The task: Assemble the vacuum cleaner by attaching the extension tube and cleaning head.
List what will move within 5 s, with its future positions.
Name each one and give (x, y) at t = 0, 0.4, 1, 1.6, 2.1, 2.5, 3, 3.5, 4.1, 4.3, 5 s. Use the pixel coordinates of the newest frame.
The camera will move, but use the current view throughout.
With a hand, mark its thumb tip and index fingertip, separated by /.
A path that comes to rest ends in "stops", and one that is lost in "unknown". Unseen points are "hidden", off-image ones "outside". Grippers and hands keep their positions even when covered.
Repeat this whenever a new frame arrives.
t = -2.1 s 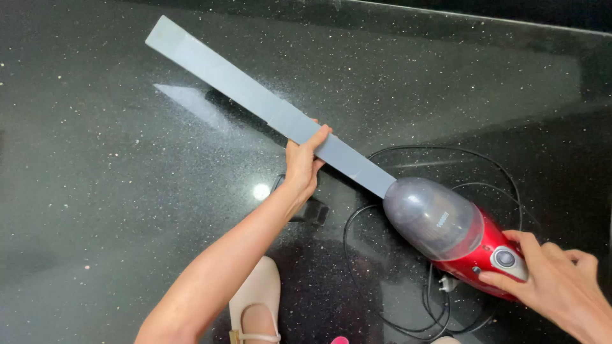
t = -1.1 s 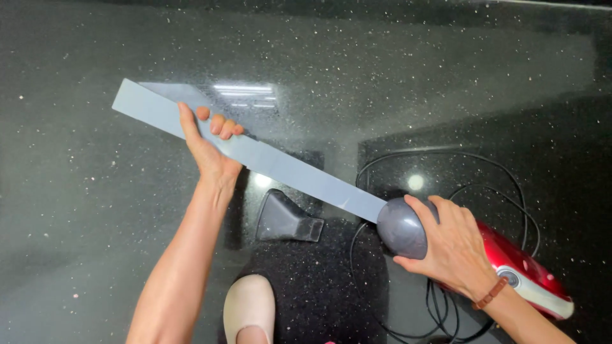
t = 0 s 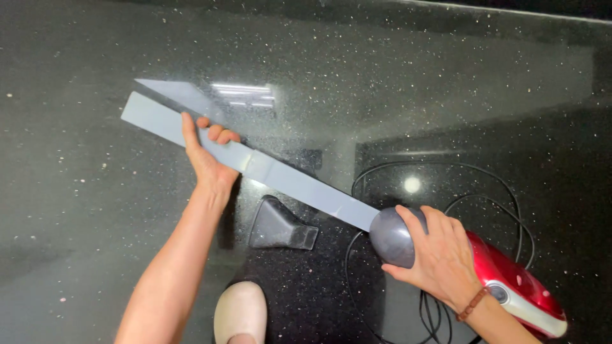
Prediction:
red handheld vacuum cleaner: (464, 266) (468, 278) (417, 275) (317, 276) (296, 282) (286, 285) (280, 288) (274, 283) (239, 288) (246, 285) hidden
long gray extension tube: (251, 163) (253, 171) (247, 179) (229, 230) (212, 232) (204, 233) (202, 235) (197, 232) (174, 237) (182, 231) (164, 230)
dark gray cleaning head: (279, 226) (279, 226) (201, 228) (50, 195) outside outside outside outside (5, 184) outside (10, 183)
left hand: (186, 117)/(205, 129) (143, 134)/(171, 118) (106, 149)/(119, 125) (49, 197)/(108, 174) outside/(27, 189) (15, 202)/(46, 189) (34, 193)/(58, 188) (31, 192)/(58, 189) (43, 190)/(64, 188) (42, 189)/(69, 187) outside/(66, 169)
right hand: (389, 268)/(400, 205) (302, 268)/(298, 225) (235, 240)/(219, 202) (77, 217)/(52, 174) (113, 234)/(109, 190) (106, 238)/(111, 189) (104, 240)/(110, 191) (99, 236)/(106, 191) (75, 236)/(49, 185) (74, 226)/(64, 174) (58, 187)/(85, 185)

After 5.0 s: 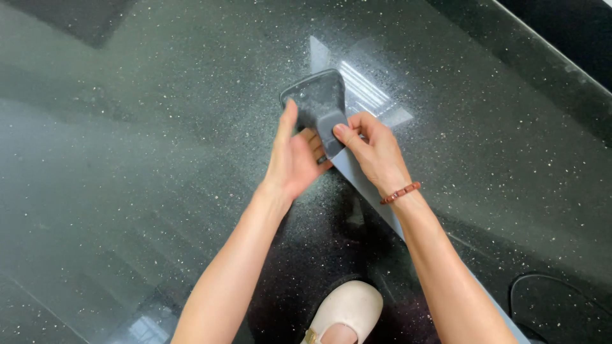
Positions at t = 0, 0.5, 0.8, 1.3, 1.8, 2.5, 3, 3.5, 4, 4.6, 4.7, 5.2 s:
long gray extension tube: (392, 218) (439, 250) (434, 245) (435, 244) (442, 248) (396, 226) (449, 258) (432, 242) (448, 239) (445, 238) (444, 234) (454, 237)
dark gray cleaning head: (320, 105) (301, 110) (299, 109) (311, 118) (318, 126) (314, 116) (382, 161) (370, 143) (396, 136) (443, 169) (458, 171) (485, 175)
left hand: (301, 106)/(336, 112) (295, 95)/(322, 87) (291, 102)/(292, 72) (303, 110)/(336, 105) (313, 117)/(346, 112) (298, 112)/(313, 112) (415, 252)/(465, 214) (401, 224)/(412, 211) (418, 230)/(445, 221) (466, 300)/(493, 288) (475, 311)/(500, 298) (480, 305)/(494, 302)
right hand: (339, 128)/(346, 136) (326, 192)/(354, 146) (330, 180)/(358, 146) (333, 178)/(361, 145) (338, 177)/(375, 149) outside outside (428, 258)/(453, 252) (448, 264)/(479, 259) outside outside outside

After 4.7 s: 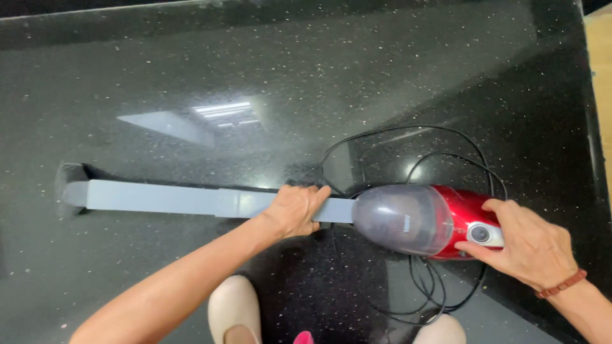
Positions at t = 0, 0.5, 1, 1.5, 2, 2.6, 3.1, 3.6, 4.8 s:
red handheld vacuum cleaner: (445, 224) (445, 225) (414, 227) (321, 180) (298, 245) hidden hidden hidden hidden
long gray extension tube: (222, 203) (224, 200) (183, 197) outside outside hidden hidden hidden hidden
dark gray cleaning head: (72, 190) (100, 172) (35, 184) outside hidden hidden hidden hidden hidden
left hand: (314, 225)/(318, 198) (316, 216)/(322, 204) (289, 213)/(298, 198) (184, 185)/(185, 175) (112, 237)/(116, 199) unknown
right hand: (456, 242)/(485, 207) (458, 237)/(491, 219) (424, 253)/(457, 216) (354, 224)/(370, 186) (319, 313)/(354, 245) unknown

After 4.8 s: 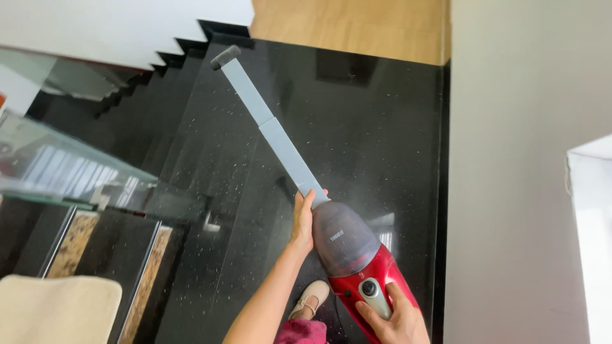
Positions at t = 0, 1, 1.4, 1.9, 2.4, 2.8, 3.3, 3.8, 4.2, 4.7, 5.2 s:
red handheld vacuum cleaner: (361, 269) outside outside outside outside outside outside outside outside outside outside
long gray extension tube: (272, 129) outside outside outside outside outside outside outside outside outside outside
dark gray cleaning head: (226, 57) outside outside outside outside outside outside outside outside outside outside
left hand: (311, 192)/(313, 188) outside outside outside outside outside outside outside outside outside outside
right hand: (358, 303)/(373, 285) outside outside outside outside outside outside outside outside outside outside

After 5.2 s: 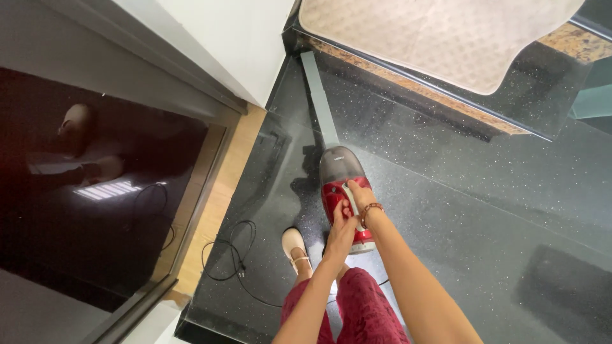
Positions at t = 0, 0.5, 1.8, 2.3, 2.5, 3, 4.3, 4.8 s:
red handheld vacuum cleaner: (345, 193) (336, 199) (343, 220) (362, 231) (372, 239) (395, 256) (454, 281) (465, 279)
long gray extension tube: (319, 98) (317, 101) (341, 122) (366, 135) (379, 143) (412, 163) (496, 202) (517, 208)
dark gray cleaning head: (305, 51) (304, 53) (339, 73) (369, 87) (385, 96) (423, 119) hidden hidden
left hand: (356, 214)/(346, 201) (343, 231)/(335, 209) (345, 255)/(338, 229) (367, 269)/(358, 242) (377, 276)/(368, 248) (398, 295)/(388, 264) (450, 320)/(447, 287) (465, 321)/(460, 287)
right hand: (350, 181)/(347, 196) (337, 188)/(341, 202) (346, 208)/(347, 223) (364, 221)/(372, 235) (375, 227)/(380, 242) (400, 244)/(393, 260) (465, 274)/(456, 285) (476, 274)/(462, 285)

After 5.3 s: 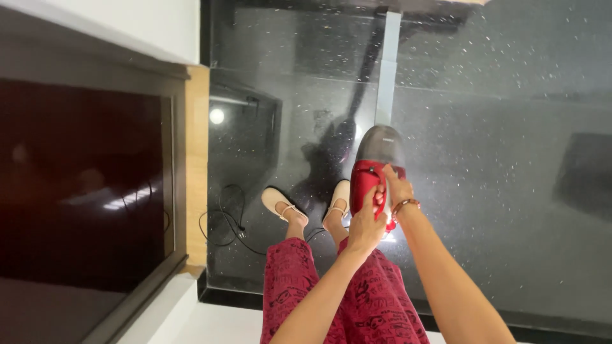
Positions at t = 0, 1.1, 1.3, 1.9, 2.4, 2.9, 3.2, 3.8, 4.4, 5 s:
red handheld vacuum cleaner: (379, 174) (265, 161) (255, 155) (256, 146) (281, 129) (273, 139) (278, 134) (252, 123) (252, 119) (305, 136)
long gray extension tube: (388, 67) (225, 64) (216, 57) (220, 41) (236, 25) (235, 31) (234, 31) (207, 15) (207, 10) (233, 48)
dark gray cleaning head: (394, 9) (198, 17) (191, 12) outside outside outside outside outside outside outside
black power cord: (226, 220) (226, 220) (226, 220) (359, 178) (360, 175) (348, 130) (337, 194) (413, 75) (397, 49) (418, 95)
left hand: (383, 214)/(374, 187) (266, 180)/(251, 169) (257, 170)/(243, 162) (254, 150)/(260, 156) (277, 129)/(284, 132) (279, 139)/(285, 147) (273, 127)/(287, 139) (272, 127)/(274, 134) (271, 128)/(273, 136) (324, 144)/(324, 149)
right hand: (388, 164)/(383, 183) (271, 152)/(279, 166) (265, 149)/(267, 162) (308, 185)/(299, 162) (325, 195)/(328, 180) (349, 113)/(357, 112) (273, 146)/(282, 132) (405, 31)/(414, 35) outside/(391, 1) (425, 61)/(436, 55)

